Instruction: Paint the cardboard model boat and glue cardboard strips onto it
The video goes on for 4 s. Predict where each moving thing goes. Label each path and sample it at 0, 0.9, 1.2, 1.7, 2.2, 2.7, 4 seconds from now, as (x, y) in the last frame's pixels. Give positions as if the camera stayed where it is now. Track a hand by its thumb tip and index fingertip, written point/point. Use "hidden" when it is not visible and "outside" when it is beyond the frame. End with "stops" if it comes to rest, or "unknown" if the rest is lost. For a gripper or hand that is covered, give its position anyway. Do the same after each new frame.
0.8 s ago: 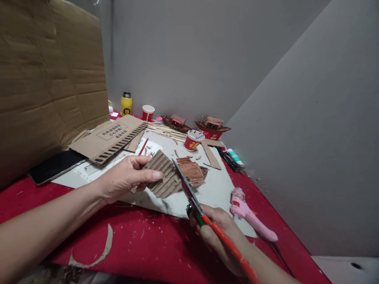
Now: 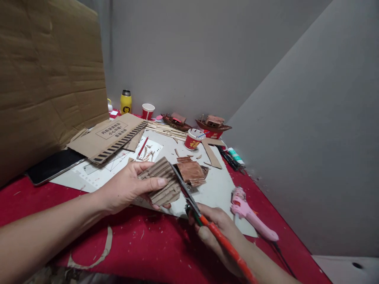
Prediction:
small corrugated cardboard piece: (161, 181) (159, 185) (157, 180) (159, 188) (152, 165) (155, 186) (154, 192)
left hand: (172, 182)/(172, 183) (173, 185)/(171, 192) (172, 176)/(167, 185) (176, 186)/(166, 201) (162, 172)/(159, 172) (167, 193)/(168, 193) (166, 196)/(157, 202)
right hand: (195, 228)/(198, 232) (194, 226)/(197, 230) (196, 226)/(201, 230) (195, 230)/(197, 231) (207, 231)/(202, 233) (203, 241)/(194, 231) (188, 239)/(195, 234)

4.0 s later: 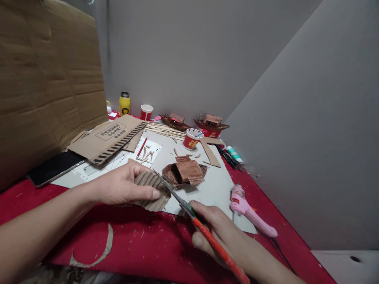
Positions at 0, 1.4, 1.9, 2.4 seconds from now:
orange and green handled scissors: (194, 219) outside (287, 221) (257, 176)
small corrugated cardboard piece: (152, 190) (135, 146) (120, 268) hidden
curved cardboard scrap: (104, 253) (120, 281) hidden hidden
left hand: (164, 194)/(155, 201) (137, 139)/(142, 145) (138, 252)/(123, 264) unknown
right hand: (186, 236)/(193, 231) outside (271, 226)/(265, 223) (255, 176)/(263, 184)

